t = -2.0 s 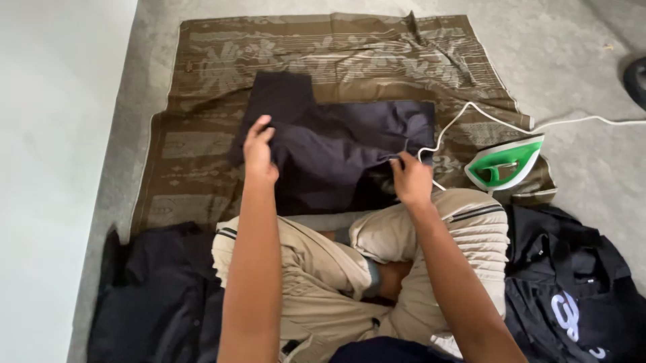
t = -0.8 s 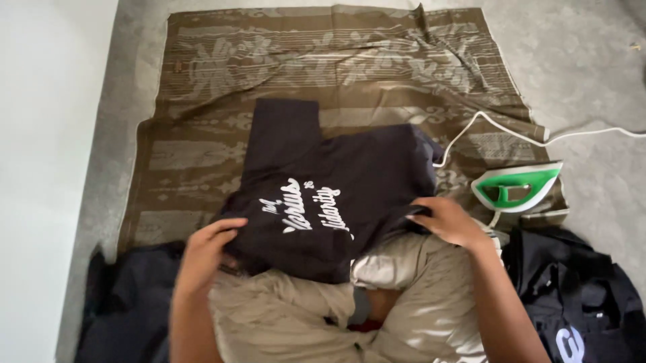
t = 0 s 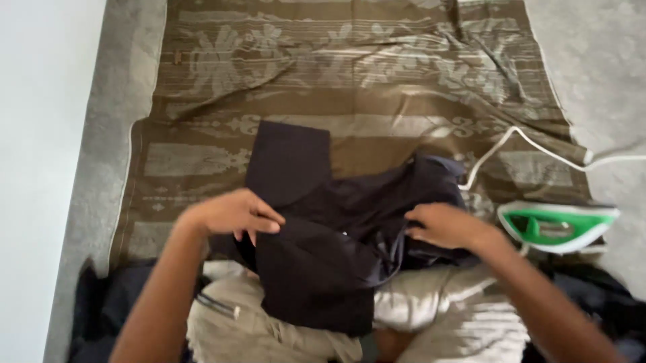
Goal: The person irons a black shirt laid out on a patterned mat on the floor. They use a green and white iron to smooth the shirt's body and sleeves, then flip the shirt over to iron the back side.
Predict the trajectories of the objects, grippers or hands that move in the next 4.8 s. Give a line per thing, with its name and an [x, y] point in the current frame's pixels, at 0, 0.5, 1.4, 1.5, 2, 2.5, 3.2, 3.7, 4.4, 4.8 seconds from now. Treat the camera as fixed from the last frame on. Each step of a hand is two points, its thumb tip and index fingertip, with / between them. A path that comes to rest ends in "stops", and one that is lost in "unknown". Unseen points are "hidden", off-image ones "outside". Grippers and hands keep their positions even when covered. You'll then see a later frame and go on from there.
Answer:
black button-up shirt: [338, 227] [340, 82] [339, 92] [340, 90] [339, 92] [338, 87] [345, 97] [347, 91] [353, 105] [346, 108]
left hand: [277, 229]/[281, 223] [251, 52]/[223, 38] [271, 141]/[261, 133] [272, 140]/[248, 120] [266, 139]/[257, 144] [271, 127]/[265, 146] [261, 162]/[248, 169] [270, 169]/[262, 177] [248, 173]/[244, 176] [294, 164]/[292, 155]
right hand: [410, 233]/[406, 223] [418, 52]/[429, 31] [369, 145]/[370, 143] [360, 150]/[364, 148] [358, 143]/[357, 142] [329, 154]/[336, 145] [362, 176]/[363, 172] [459, 154]/[470, 151] [480, 160]/[493, 161] [415, 151]/[420, 138]

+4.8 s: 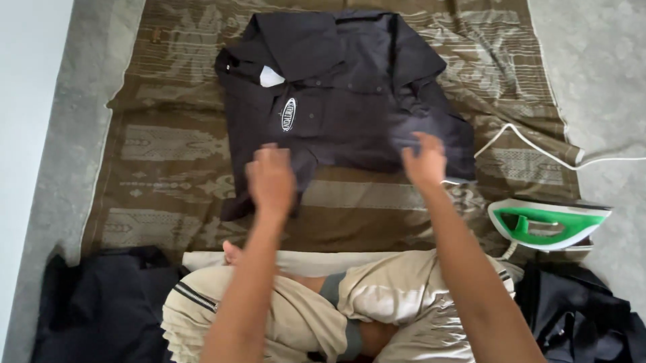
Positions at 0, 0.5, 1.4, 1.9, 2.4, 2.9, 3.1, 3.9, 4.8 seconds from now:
black button-up shirt: [338, 101] [339, 97] [340, 98] [333, 100] [323, 85] [333, 104] [330, 107] [334, 116] [342, 117]
left hand: [281, 159]/[279, 149] [332, 179]/[325, 157] [329, 180]/[321, 158] [327, 180]/[320, 157] [327, 175]/[318, 156] [320, 186]/[317, 178] [236, 185]/[229, 182] [243, 195]/[243, 193] [249, 208]/[236, 193]
right hand: [408, 149]/[414, 136] [405, 117]/[423, 94] [317, 112]/[322, 91] [293, 82]/[294, 81] [278, 48]/[277, 9] [322, 170]/[320, 166] [302, 196]/[312, 195] [289, 211]/[305, 206] [367, 202]/[373, 201]

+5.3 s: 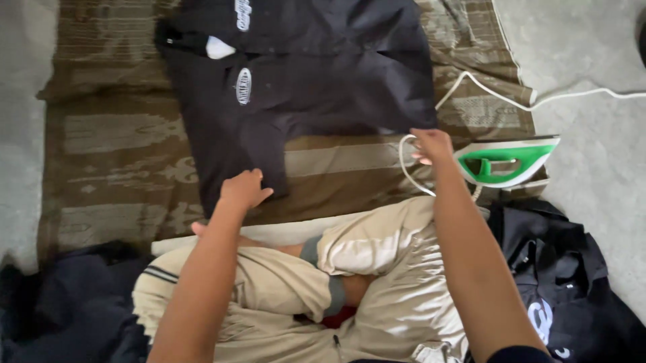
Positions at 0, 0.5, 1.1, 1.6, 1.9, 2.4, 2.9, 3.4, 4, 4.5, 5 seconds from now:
left hand: [269, 190]/[256, 180] [266, 187]/[255, 181] [281, 194]/[258, 181] [317, 157]/[309, 134] [324, 156]/[314, 135] [323, 156]/[313, 135] [325, 156]/[315, 135] [321, 157]/[311, 140] [280, 179]/[256, 175] [284, 187]/[276, 183] [284, 190]/[278, 187]
right hand: [410, 132]/[418, 135] [419, 156]/[423, 157] [427, 131]/[432, 134] [434, 112]/[440, 105] [423, 87]/[427, 87] [411, 73]/[419, 84] [442, 63]/[454, 50] [361, 139]/[365, 120] [376, 139]/[388, 139] [416, 126]/[412, 134] [423, 134]/[409, 142]

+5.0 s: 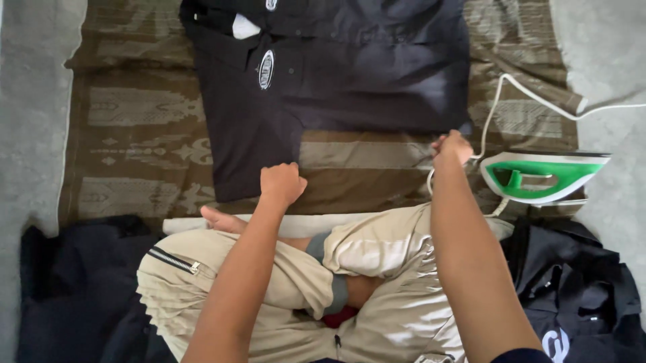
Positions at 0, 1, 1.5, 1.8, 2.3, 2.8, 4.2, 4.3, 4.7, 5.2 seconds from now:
black button-up shirt: [331, 61] [324, 49] [324, 49] [327, 50] [328, 50] [330, 45] [326, 61] stops
green and white iron: [542, 177] [542, 177] [530, 175] [533, 176] [536, 169] [532, 169] [426, 74] [422, 76] [420, 77] [416, 78]
left hand: [297, 178]/[291, 174] [399, 178]/[395, 166] [431, 78]/[435, 66] [458, 91]/[451, 57] [469, 133]/[444, 119] [460, 136]/[450, 129] [358, 139]/[355, 127] stops
right hand: [452, 132]/[436, 139] [549, 209]/[554, 207] [518, 188]/[527, 184] [513, 194]/[517, 193] [519, 186]/[519, 188] [522, 185]/[519, 188] [404, 63]/[430, 69] [398, 66]/[426, 72] [396, 71]/[426, 73] [392, 81]/[420, 76]

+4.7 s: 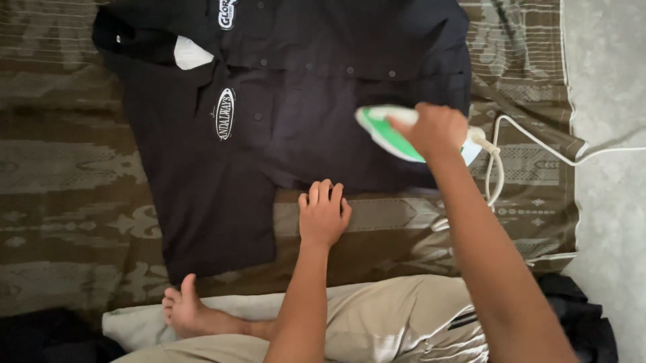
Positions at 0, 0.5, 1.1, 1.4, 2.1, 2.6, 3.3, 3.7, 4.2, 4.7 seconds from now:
green and white iron: [416, 133] [412, 136] [434, 111] [429, 152] [424, 164] [387, 169] [379, 164] [406, 183] [371, 184] [435, 187]
left hand: [341, 201]/[339, 186] [341, 200]/[338, 186] [341, 201]/[339, 187] [340, 201]/[338, 187] [341, 201]/[338, 186] [328, 227]/[331, 197] [327, 223]/[329, 193] [326, 227]/[331, 198] [296, 225]/[287, 193] [296, 226]/[286, 196]
right hand: [387, 122]/[421, 122] [382, 135]/[415, 126] [404, 101]/[436, 96] [399, 159]/[426, 148] [391, 170]/[418, 157] [355, 169]/[387, 157] [353, 175]/[384, 160] [377, 185]/[407, 174] [343, 187]/[373, 173] [411, 181]/[442, 172]

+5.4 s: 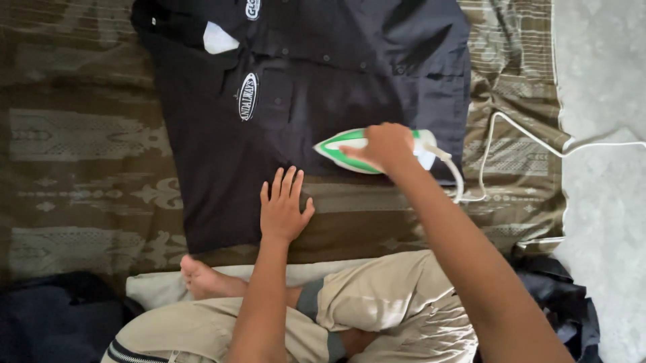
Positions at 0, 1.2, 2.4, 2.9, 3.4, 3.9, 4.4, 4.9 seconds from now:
black button-up shirt: [313, 81] [311, 77] [306, 67] [306, 65] [304, 62] [307, 71] [308, 68] [304, 56]
green and white iron: [373, 150] [384, 97] [346, 104] [345, 100] [344, 95] [343, 122] [302, 110] [311, 93]
right hand: [339, 154]/[370, 146] [352, 96]/[379, 87] [306, 105]/[341, 95] [300, 87]/[341, 85] [305, 81]/[341, 79] [310, 128]/[342, 116] [272, 123]/[299, 110] [275, 78]/[312, 78]

